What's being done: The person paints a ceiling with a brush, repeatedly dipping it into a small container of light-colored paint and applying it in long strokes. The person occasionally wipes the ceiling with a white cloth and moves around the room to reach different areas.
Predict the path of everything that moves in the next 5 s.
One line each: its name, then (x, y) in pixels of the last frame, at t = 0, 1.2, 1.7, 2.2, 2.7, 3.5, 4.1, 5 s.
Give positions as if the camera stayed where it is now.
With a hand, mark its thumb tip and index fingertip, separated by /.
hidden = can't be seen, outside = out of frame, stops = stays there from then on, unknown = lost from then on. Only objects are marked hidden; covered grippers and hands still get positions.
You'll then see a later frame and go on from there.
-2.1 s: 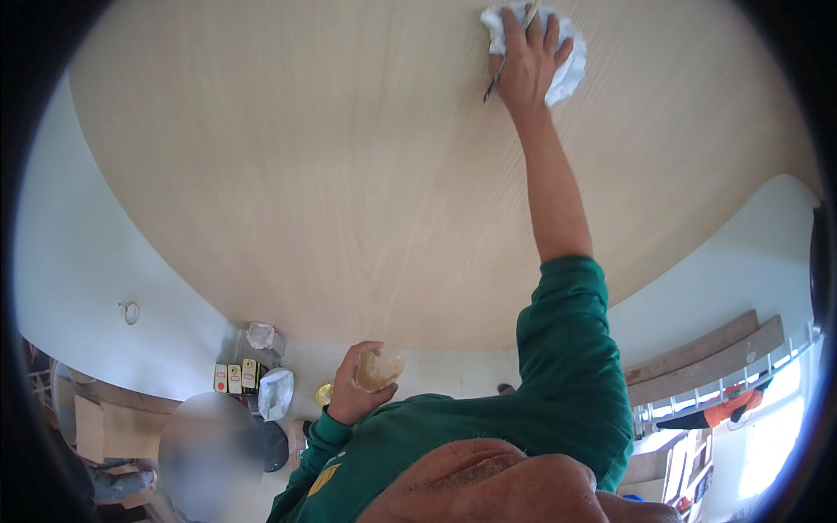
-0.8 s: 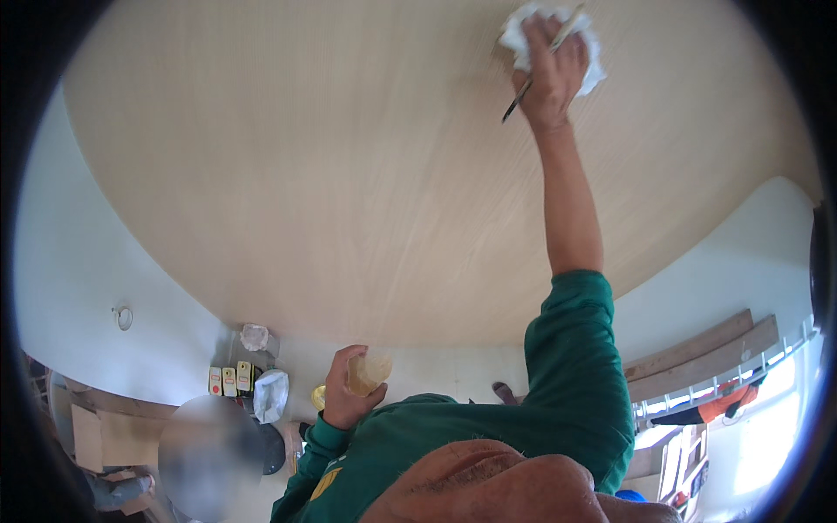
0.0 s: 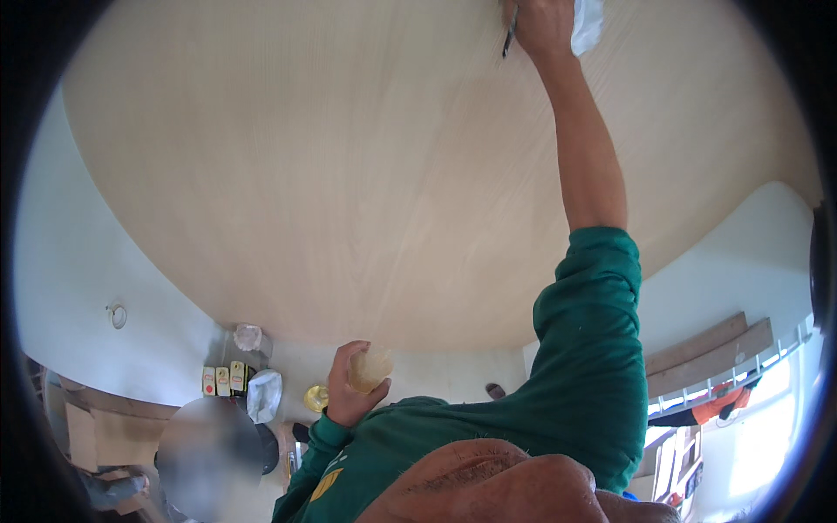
white cloth: (585, 24) (506, 79) (556, 32) (499, 149) (390, 329) (362, 311) (366, 320) (363, 329)
thin paintbrush: (511, 26) (507, 112) (550, 75) (499, 189) (416, 329) (498, 301) (431, 326) (414, 338)
small clear paint cup: (369, 369) (377, 379) (378, 374) (379, 373) (394, 380) (379, 355) (380, 366) (375, 373)
left hand: (386, 382)/(365, 346) (395, 391)/(374, 357) (396, 388)/(372, 351) (400, 387)/(378, 351) (404, 401)/(398, 363) (398, 373)/(365, 335) (395, 377)/(366, 338) (386, 377)/(366, 346)
right hand: outside (487, 102)/(474, 68) (534, 48)/(539, 10) (480, 166)/(483, 132) (389, 327)/(389, 314) (480, 278)/(455, 269) (395, 346)/(399, 346) (381, 360)/(389, 356)

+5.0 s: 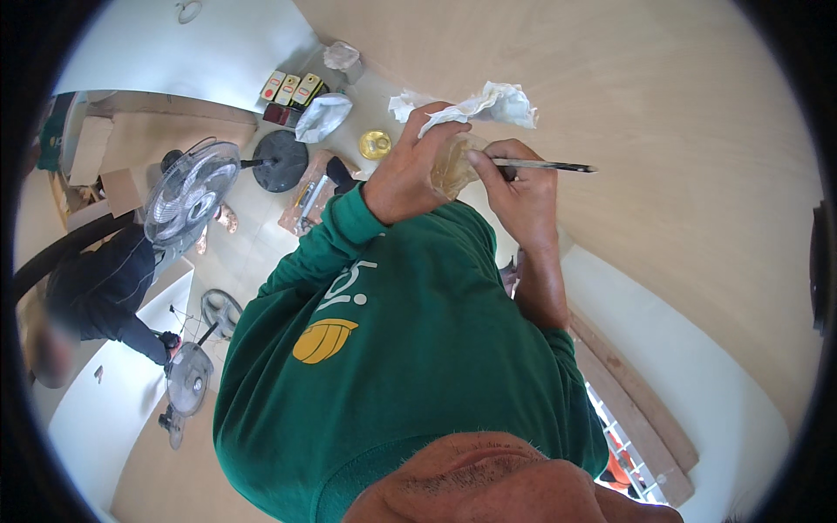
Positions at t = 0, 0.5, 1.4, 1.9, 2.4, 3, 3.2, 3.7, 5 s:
white cloth: (477, 106) (457, 85) (462, 94) (459, 100) (462, 95) (456, 107) (456, 105) (452, 108) (452, 114)
thin paintbrush: (530, 163) (547, 165) (561, 197) (561, 190) (651, 183) hidden hidden hidden hidden
small clear paint cup: (452, 165) (444, 146) (447, 152) (442, 154) (443, 147) (437, 156) stops
left hand: (461, 177)/(467, 127) (453, 170)/(451, 111) (453, 176)/(452, 114) (450, 180)/(446, 122) (451, 173)/(445, 118) (450, 183)/(441, 127) (450, 185)/(439, 129) (443, 181)/(436, 129) (441, 185)/(437, 132)
right hand: (473, 156)/(485, 159) (494, 149)/(498, 151) (511, 175)/(515, 173) (512, 168)/(511, 168) (630, 145)/(616, 143) unknown

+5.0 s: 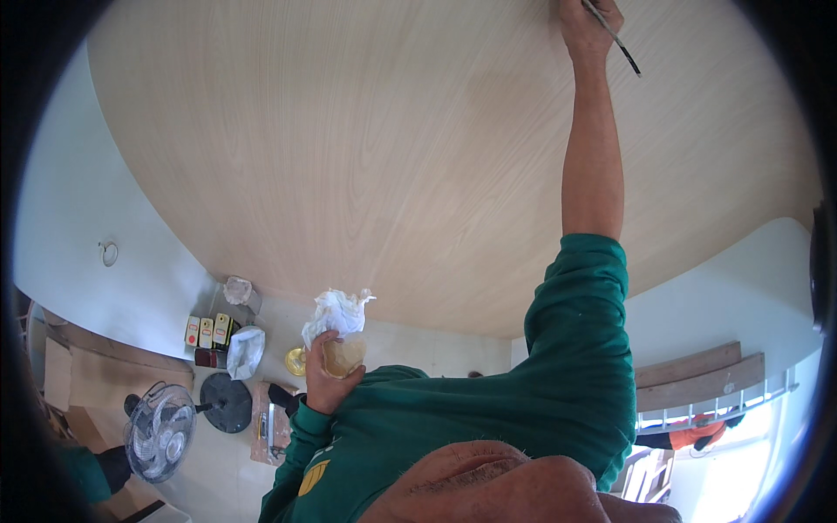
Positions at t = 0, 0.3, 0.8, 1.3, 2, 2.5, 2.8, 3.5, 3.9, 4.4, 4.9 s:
thin paintbrush: (604, 22) (610, 24) (610, 30) (613, 34) (613, 43) (613, 41) (612, 35) (610, 35) (590, 56) stops
right hand: outside outside (570, 2)/(570, 2) (573, 6)/(573, 6) (573, 14)/(573, 14) (576, 14)/(576, 15) (572, 12)/(572, 13) (573, 11)/(573, 12) (560, 22)/(561, 23) (553, 26)/(555, 27) (553, 25)/(555, 25)

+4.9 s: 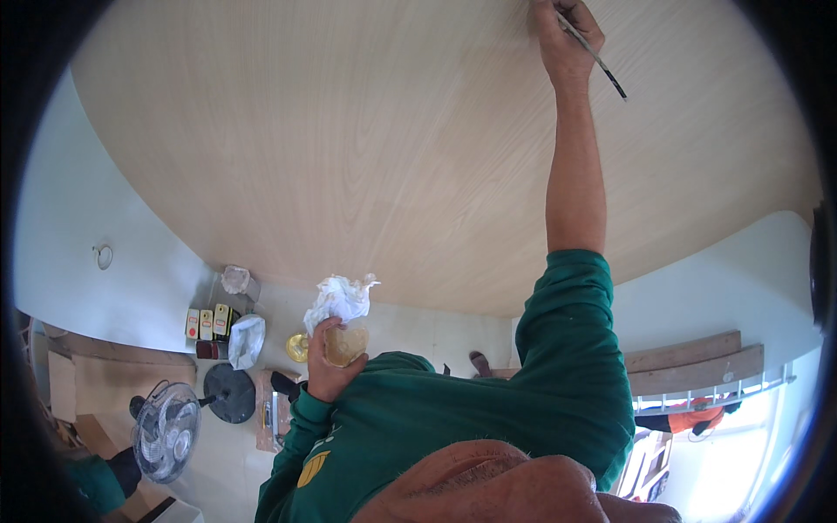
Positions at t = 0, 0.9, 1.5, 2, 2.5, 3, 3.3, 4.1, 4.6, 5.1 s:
thin paintbrush: (582, 42) (579, 45) (573, 33) (568, 24) (567, 20) (567, 16) (566, 13) (514, 133) (471, 223) (430, 308)

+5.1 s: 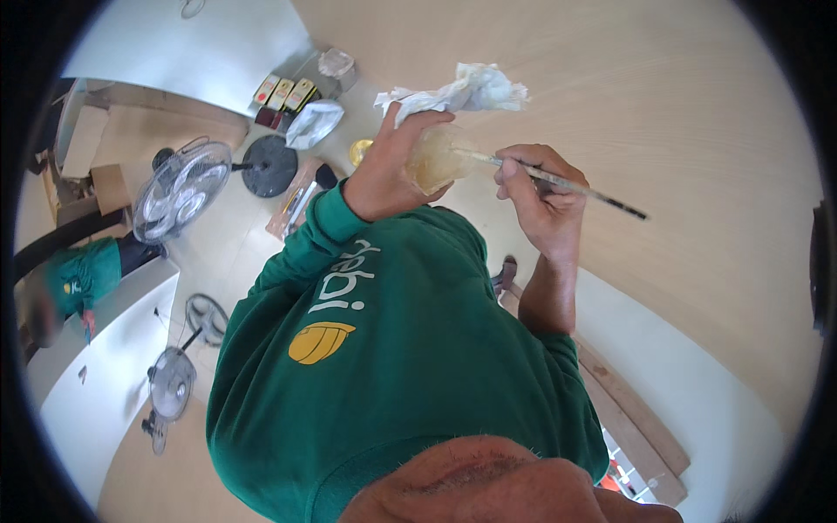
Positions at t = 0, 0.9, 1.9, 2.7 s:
white cloth: (460, 92) (445, 101) (437, 95) (438, 104)
thin paintbrush: (549, 178) (507, 149) (536, 170) (724, 187)
small clear paint cup: (439, 158) (432, 154) (419, 144) (415, 152)
left hand: (448, 180)/(451, 117) (434, 173)/(443, 118) (428, 170)/(422, 114) (429, 178)/(422, 125)
right hand: (504, 160)/(503, 159) (465, 143)/(466, 146) (502, 166)/(497, 158) (708, 130)/(703, 121)

